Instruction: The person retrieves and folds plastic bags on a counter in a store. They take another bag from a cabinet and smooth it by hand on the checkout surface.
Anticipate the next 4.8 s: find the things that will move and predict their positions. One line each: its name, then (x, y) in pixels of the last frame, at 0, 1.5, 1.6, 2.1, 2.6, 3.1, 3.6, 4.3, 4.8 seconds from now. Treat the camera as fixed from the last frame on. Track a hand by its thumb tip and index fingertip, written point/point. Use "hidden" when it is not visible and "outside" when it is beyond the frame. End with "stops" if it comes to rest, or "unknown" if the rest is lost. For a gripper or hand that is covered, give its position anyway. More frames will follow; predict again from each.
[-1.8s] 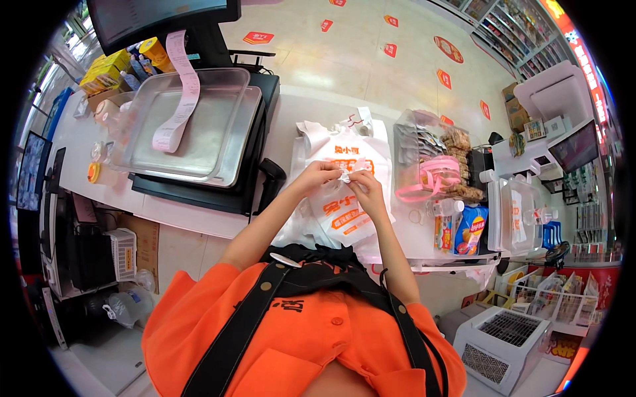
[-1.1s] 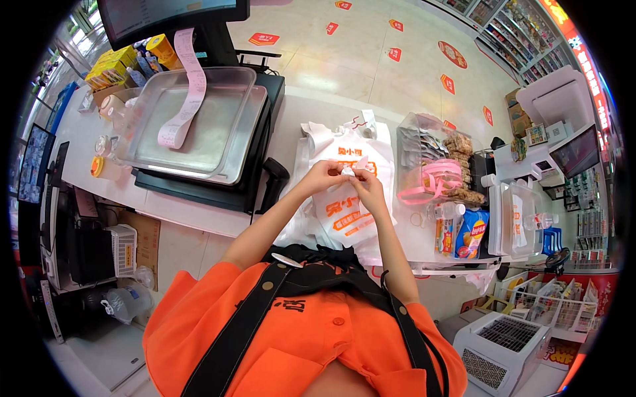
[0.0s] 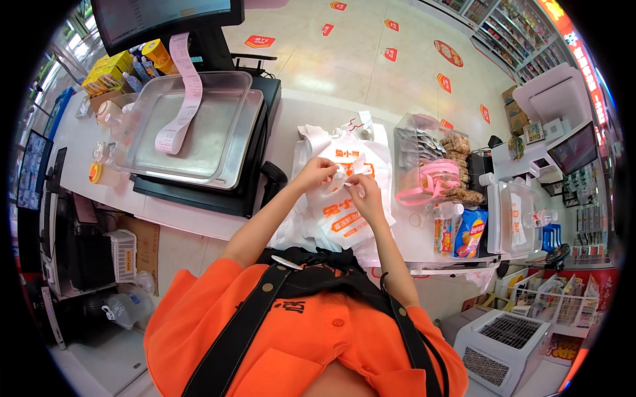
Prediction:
small white plastic bag with orange print: (342, 213) (351, 166) (350, 165) (347, 162) (349, 164) (354, 166) (350, 168) (356, 167) (351, 166)
bundle of white plastic bags on a red wire: (343, 156) (343, 156) (343, 156) (343, 156) (343, 156) (343, 156) (343, 156) (336, 167) (335, 164)
left hand: (339, 168)/(337, 173) (352, 134)/(355, 134) (351, 134)/(354, 135) (350, 128)/(351, 135) (345, 132)/(345, 137) (348, 133)/(347, 137) (344, 133)/(344, 138) (343, 136)/(340, 133) (345, 120)/(347, 126)
right hand: (349, 186)/(351, 181) (361, 133)/(363, 134) (359, 131)/(360, 132) (354, 129)/(352, 131) (348, 129)/(349, 134) (352, 130)/(352, 137) (348, 133)/(350, 135) (355, 136)/(355, 136) (364, 135)/(362, 138)

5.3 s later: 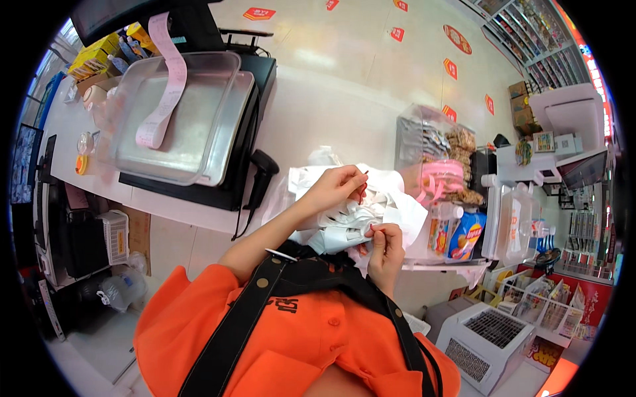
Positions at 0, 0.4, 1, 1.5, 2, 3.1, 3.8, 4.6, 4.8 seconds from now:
small white plastic bag with orange print: (351, 161) (353, 160) (355, 159) (358, 163) (349, 178) (349, 178) hidden hidden hidden
bundle of white plastic bags on a red wire: (353, 213) (347, 216) (336, 194) (339, 203) (332, 210) (332, 210) hidden hidden hidden
left hand: (364, 177)/(366, 188) (361, 209)/(361, 212) (279, 213)/(274, 198) (289, 238)/(276, 228) (288, 258)/(293, 257) (230, 301)/(234, 298) (189, 291)/(193, 288) (188, 297)/(193, 293) (186, 293)/(192, 288)
right hand: (378, 231)/(375, 230) (373, 243)/(370, 242) (363, 100)/(363, 101) (349, 117)/(354, 101) (351, 147)/(351, 129) (286, 253)/(290, 240) (142, 255)/(147, 249) (141, 187)/(137, 175) (142, 182)/(133, 168)

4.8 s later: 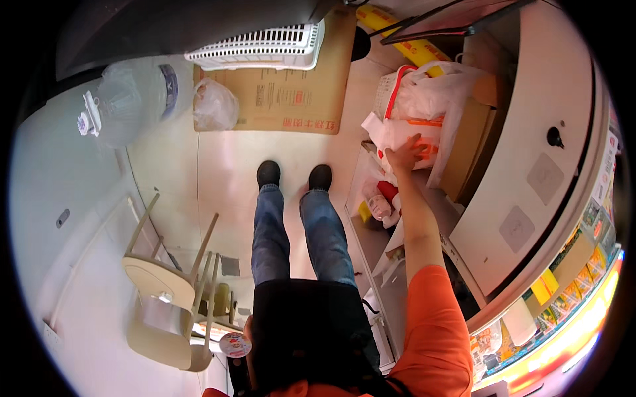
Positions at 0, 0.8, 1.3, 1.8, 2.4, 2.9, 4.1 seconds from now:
large white plastic bag with orange print: (405, 139) (395, 156) (401, 143) (396, 147) (397, 144) (392, 144) (400, 150)
left hand: (252, 316)/(258, 311) (349, 162)/(347, 162) (380, 156)/(378, 145) (367, 158)/(368, 157) (366, 160)/(368, 157) (379, 165)/(369, 151) (392, 159)/(383, 159)
right hand: (390, 149)/(421, 135) (364, 178)/(384, 151) (379, 162)/(393, 139) (372, 167)/(382, 160) (369, 156)/(382, 144) (372, 156)/(386, 130) (406, 198)/(404, 202)

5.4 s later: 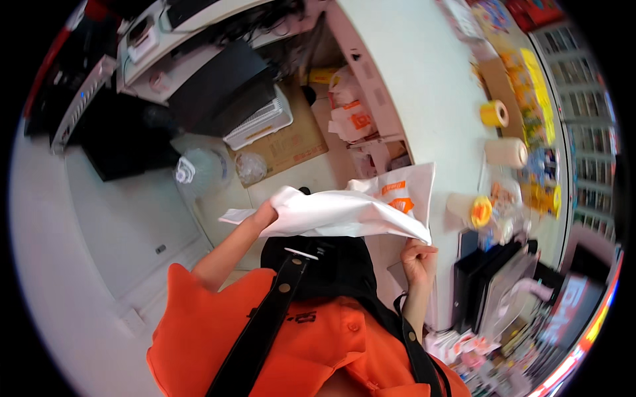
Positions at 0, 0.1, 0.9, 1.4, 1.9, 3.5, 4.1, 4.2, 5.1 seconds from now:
small white plastic bag with orange print: hidden hidden (478, 342) (478, 342) (470, 329) hidden hidden hidden hidden
bundle of white plastic bags on a red wire: (457, 347) (457, 347) (457, 347) (457, 347) (447, 322) (442, 379) outside outside (439, 383)
large white plastic bag with orange print: (353, 208) (376, 229) (420, 374) (474, 359) (464, 358) (478, 378) outside outside (453, 326)
left hand: (291, 205)/(299, 205) (307, 206)/(318, 206) (442, 392)/(442, 389) (480, 356)/(481, 352) (467, 356)/(466, 354) (498, 378)/(499, 371) outside outside/(483, 396) (487, 315)/(486, 310)
right hand: (425, 236)/(422, 226) (438, 267)/(437, 260) (390, 382)/(391, 380) (483, 361)/(489, 362) (486, 322)/(477, 321) outside outside outside outside

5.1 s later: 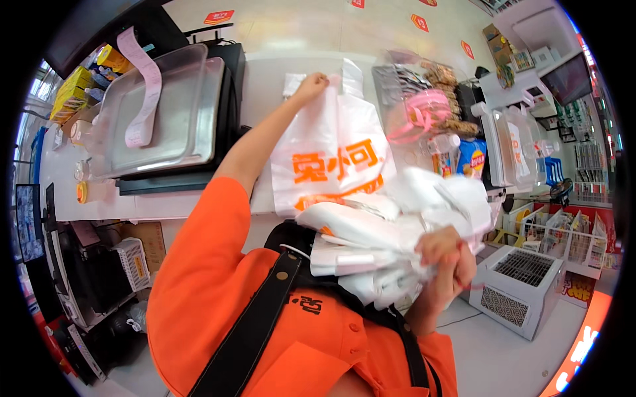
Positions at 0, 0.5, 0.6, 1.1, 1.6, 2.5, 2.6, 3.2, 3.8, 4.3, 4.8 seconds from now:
bundle of white plastic bags on a red wire: (393, 238) (319, 160) (318, 147) (326, 156) (323, 157) (351, 194) (350, 195) (344, 171) (344, 144) stops
large white plastic bag with orange print: (333, 149) (363, 118) (366, 113) (365, 114) (360, 104) (270, 185) (263, 182) (281, 188) (286, 157) (289, 167) (291, 168)
left hand: (329, 80)/(327, 80) (307, 94)/(304, 95) (308, 96)/(302, 94) (311, 98)/(309, 100) (314, 93)/(316, 93) (354, 130)/(375, 118) (367, 127)/(395, 116) (382, 109)/(386, 108) (351, 81)/(352, 80) (344, 80)/(344, 78) (343, 79)/(344, 79)
right hand: (452, 246)/(435, 256) (309, 90)/(307, 104) (314, 90)/(312, 103) (303, 99)/(310, 105) (313, 102)/(317, 106) (370, 138)/(360, 145) (389, 131)/(376, 147) (377, 121)/(363, 122) (352, 102)/(357, 84) (354, 96)/(355, 84) (348, 93)/(352, 80)

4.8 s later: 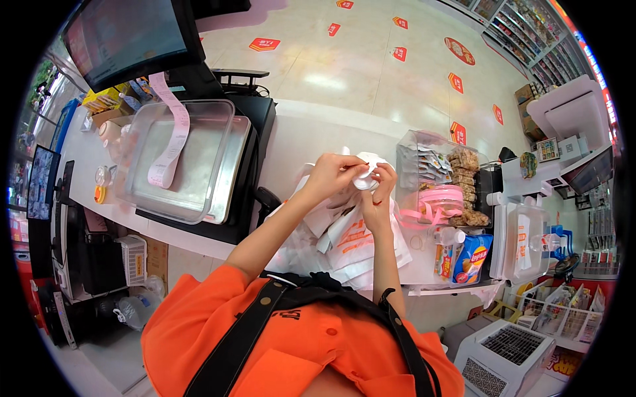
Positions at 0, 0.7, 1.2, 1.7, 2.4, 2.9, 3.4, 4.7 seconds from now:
bundle of white plastic bags on a red wire: (350, 226) (345, 224) (348, 221) (349, 224) (345, 231) (343, 236) (342, 241) (328, 248)
large white plastic bag with orange print: (296, 246) (293, 246) (294, 244) (294, 243) (285, 247) (282, 216) (289, 213) (285, 227)
left hand: (362, 168)/(364, 166) (350, 185)/(359, 178) (356, 171)/(362, 164) (352, 177)/(360, 169) (350, 194)/(362, 177) (362, 192)/(365, 186) (359, 216)/(369, 211) (334, 264)/(337, 262)
right hand: (364, 183)/(371, 170) (359, 175)/(360, 172) (375, 180)/(370, 162) (351, 192)/(351, 183) (370, 194)/(368, 189) (383, 197)/(373, 202) (387, 203)/(376, 208) (320, 276)/(331, 244)

